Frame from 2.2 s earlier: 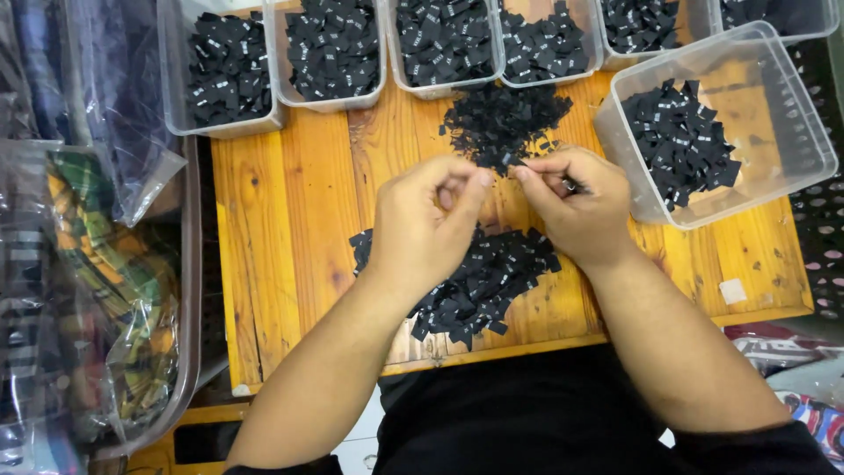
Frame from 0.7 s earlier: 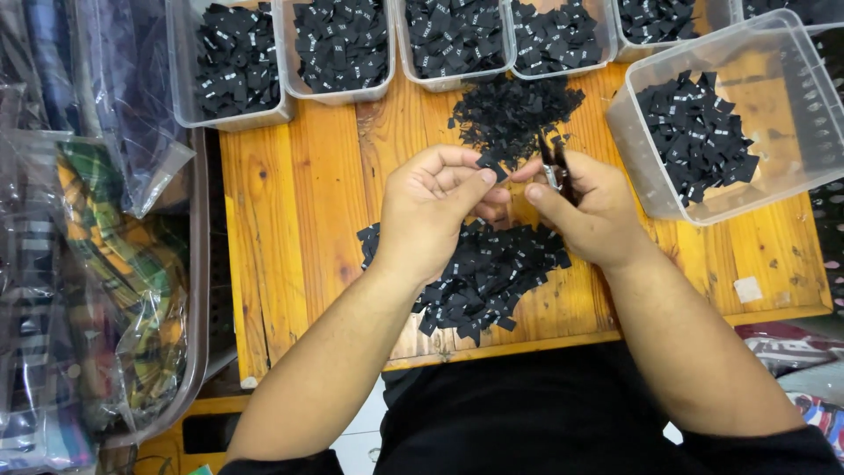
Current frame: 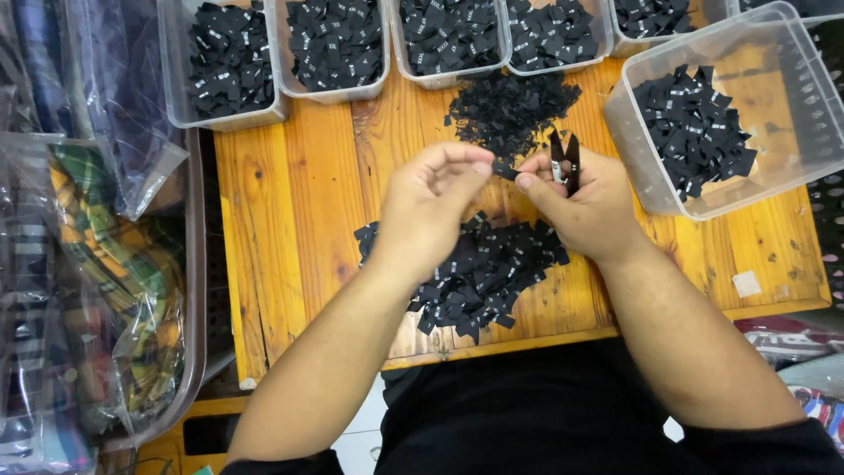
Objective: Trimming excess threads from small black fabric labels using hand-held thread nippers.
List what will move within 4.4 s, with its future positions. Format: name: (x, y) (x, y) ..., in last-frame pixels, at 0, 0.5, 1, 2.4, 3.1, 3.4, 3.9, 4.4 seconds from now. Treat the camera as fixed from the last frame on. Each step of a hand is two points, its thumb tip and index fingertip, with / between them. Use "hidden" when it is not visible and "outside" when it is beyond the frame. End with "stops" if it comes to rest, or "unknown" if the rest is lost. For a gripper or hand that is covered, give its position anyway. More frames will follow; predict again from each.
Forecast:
black and silver thread nippers: (564, 165) (711, 148) (594, 182) (532, 153) (536, 150) (514, 137) (506, 163) (500, 174)
small black fabric label: hidden hidden (452, 189) (479, 151) (482, 154) (466, 149) (469, 145) (465, 155)
left hand: (486, 163)/(491, 152) (405, 203)/(423, 195) (435, 182)/(445, 187) (465, 154)/(470, 142) (476, 165)/(478, 142) (458, 153)/(462, 142) (462, 149)/(464, 135) (460, 158)/(465, 148)
right hand: (524, 174)/(525, 170) (694, 121)/(699, 122) (546, 171)/(544, 141) (493, 157)/(493, 141) (491, 157)/(492, 151) (530, 137)/(493, 140) (507, 163)/(496, 151) (491, 175)/(486, 168)

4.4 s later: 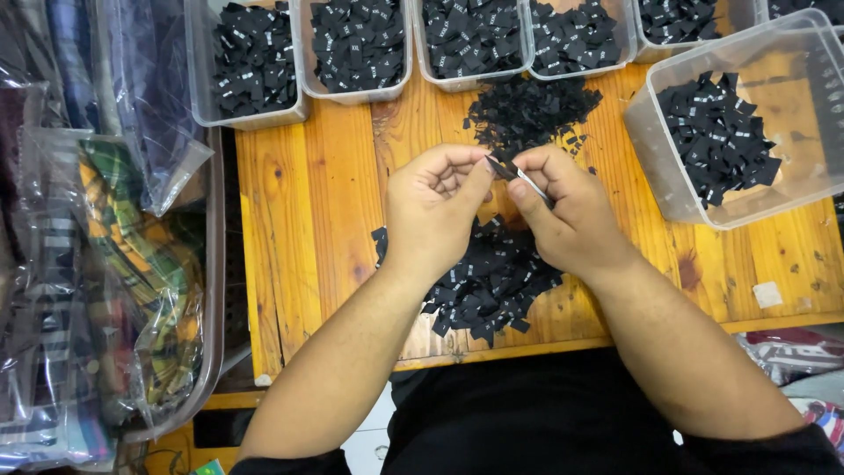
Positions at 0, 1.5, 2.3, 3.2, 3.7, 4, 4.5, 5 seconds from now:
black and silver thread nippers: (524, 178) (519, 176) (520, 176) (542, 166) (553, 161) (546, 159) (530, 174) (538, 173)
left hand: (484, 161)/(489, 151) (486, 162)/(490, 153) (486, 165)/(493, 161) (487, 160)/(490, 151) (479, 162)/(483, 144) (476, 155)/(470, 147) (480, 157)/(479, 140) (478, 157)/(469, 149)
right hand: (515, 180)/(509, 172) (513, 169)/(505, 196) (508, 170)/(505, 195) (544, 147)/(530, 160) (545, 147)/(534, 146) (543, 154)/(531, 145) (517, 176)/(518, 156) (528, 170)/(524, 160)

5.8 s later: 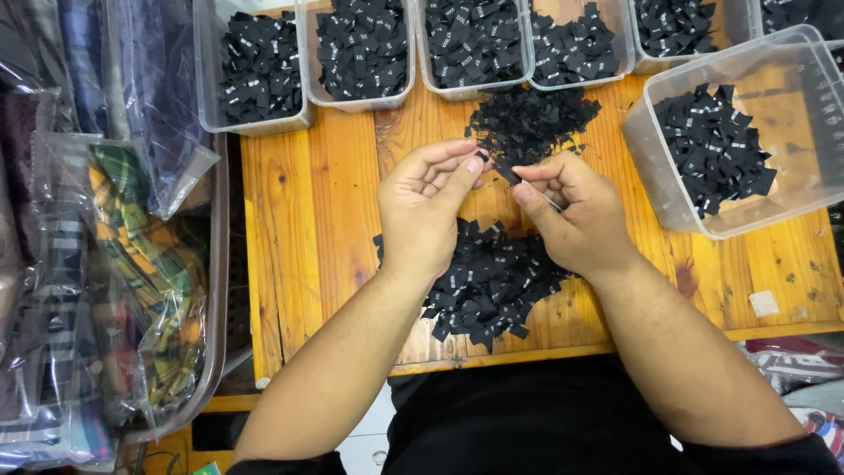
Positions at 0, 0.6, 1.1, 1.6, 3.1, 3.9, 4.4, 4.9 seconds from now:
black and silver thread nippers: (533, 189) (529, 188) (527, 188) (526, 185) (530, 190) (548, 169) (534, 164) (553, 186)
small black fabric label: (481, 154) (490, 165) (494, 168) (491, 166) (494, 171) (501, 170) (523, 174) (509, 186)
left hand: (477, 161)/(470, 141) (485, 170)/(471, 141) (488, 174)/(474, 147) (488, 171)/(473, 145) (493, 175)/(482, 146) (494, 179)/(485, 144) (511, 187)/(517, 168) (477, 165)/(478, 135)
right hand: (524, 188)/(521, 176) (517, 188)/(516, 175) (516, 188)/(515, 176) (517, 186)/(516, 176) (517, 184)/(517, 177) (544, 162)/(536, 149) (530, 175)/(538, 209) (522, 195)/(524, 186)

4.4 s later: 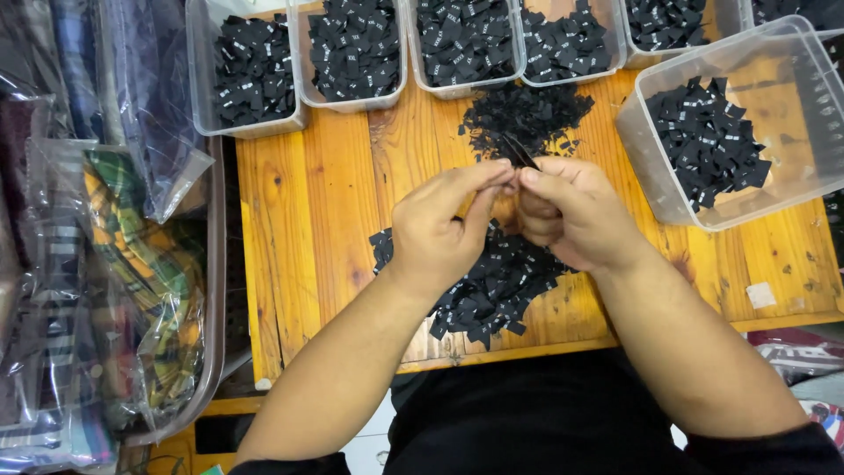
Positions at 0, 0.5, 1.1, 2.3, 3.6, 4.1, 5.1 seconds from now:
black and silver thread nippers: (526, 160) (546, 181) (546, 174) (691, 155) (553, 170) (547, 176) (515, 181)
small black fabric label: (514, 169) (502, 182) (503, 175) hidden hidden hidden hidden
small black fabric label: hidden hidden hidden (422, 214) (491, 168) stops
left hand: (503, 182)/(508, 163) (468, 161)/(469, 131) (483, 187)/(477, 126) (402, 210)/(416, 212) (493, 172)/(487, 144) (494, 176)/(498, 156) (484, 169)/(487, 159)
right hand: (522, 171)/(531, 204) (515, 190)/(517, 181) (516, 181)/(514, 179) (664, 139)/(680, 92) (511, 177)/(512, 165) (506, 178)/(508, 165) (511, 177)/(502, 199)

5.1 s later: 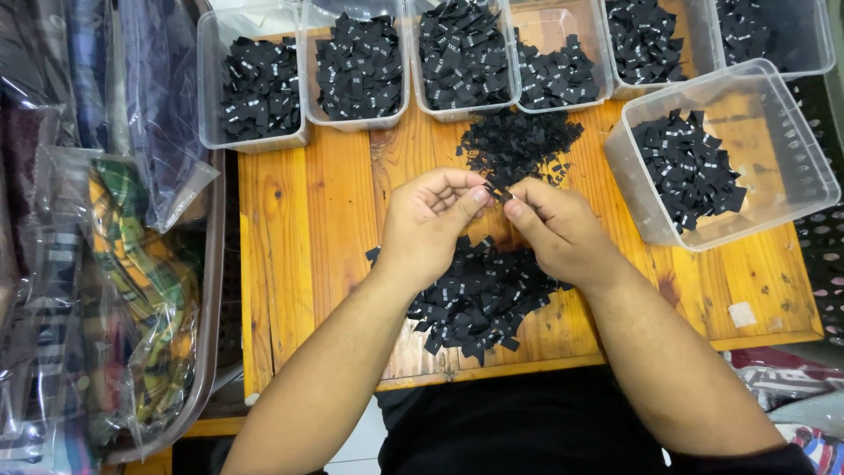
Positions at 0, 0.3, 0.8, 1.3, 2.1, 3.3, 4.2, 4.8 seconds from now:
black and silver thread nippers: (513, 202) (512, 202) (512, 199) (519, 194) (530, 187) (521, 210) stops
small black fabric label: (488, 189) (489, 189) (488, 188) (487, 185) (462, 171) (482, 178) (486, 186) (489, 190)
left hand: (484, 190)/(486, 180) (484, 191)/(485, 180) (485, 189)/(486, 178) (485, 189)/(487, 180) (463, 180)/(458, 162) (474, 184)/(476, 171) (480, 189)/(484, 180) (481, 191)/(483, 182)
right hand: (509, 198)/(501, 218) (508, 197)/(499, 220) (509, 194)/(504, 218) (516, 186)/(511, 214) (523, 186)/(522, 170) (513, 211)/(516, 196) (512, 207)/(514, 193) (507, 206)/(510, 195)

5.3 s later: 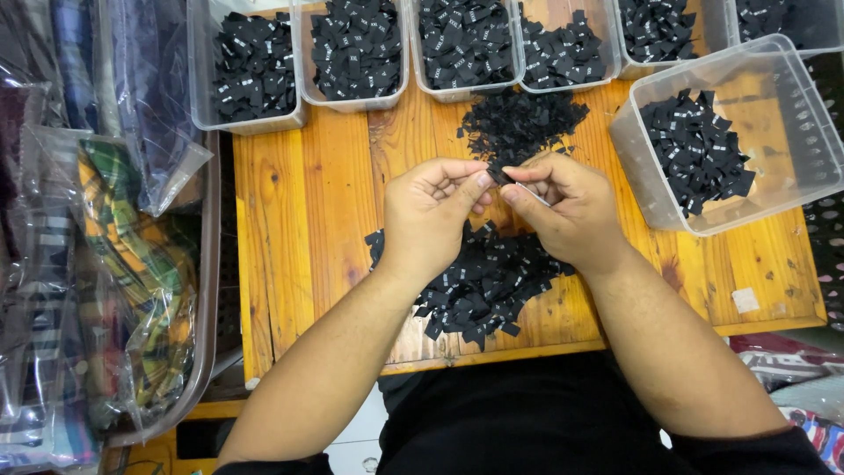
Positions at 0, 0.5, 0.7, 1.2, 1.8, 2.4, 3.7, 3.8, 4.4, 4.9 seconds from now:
black and silver thread nippers: (525, 189) (526, 189) (525, 190) (526, 191) (525, 191) (546, 159) (551, 173) (564, 175) (648, 167) (731, 159)
small black fabric label: (492, 173) (493, 173) (492, 174) (493, 175) (492, 177) (488, 171) (505, 180) (514, 182) hidden hidden
left hand: (484, 173)/(486, 165) (485, 176)/(487, 167) (484, 176)/(487, 166) (486, 177)/(488, 168) (488, 180)/(490, 174) (481, 175)/(487, 161) (503, 184)/(496, 119) (509, 191)/(495, 121) (390, 216)/(420, 226) (377, 241)/(389, 243)
right hand: (507, 187)/(510, 178) (507, 189)/(511, 180) (505, 188)/(512, 180) (505, 188)/(511, 182) (504, 190)/(509, 180) (538, 159)/(538, 140) (503, 190)/(507, 178) (519, 185)/(523, 172) unknown

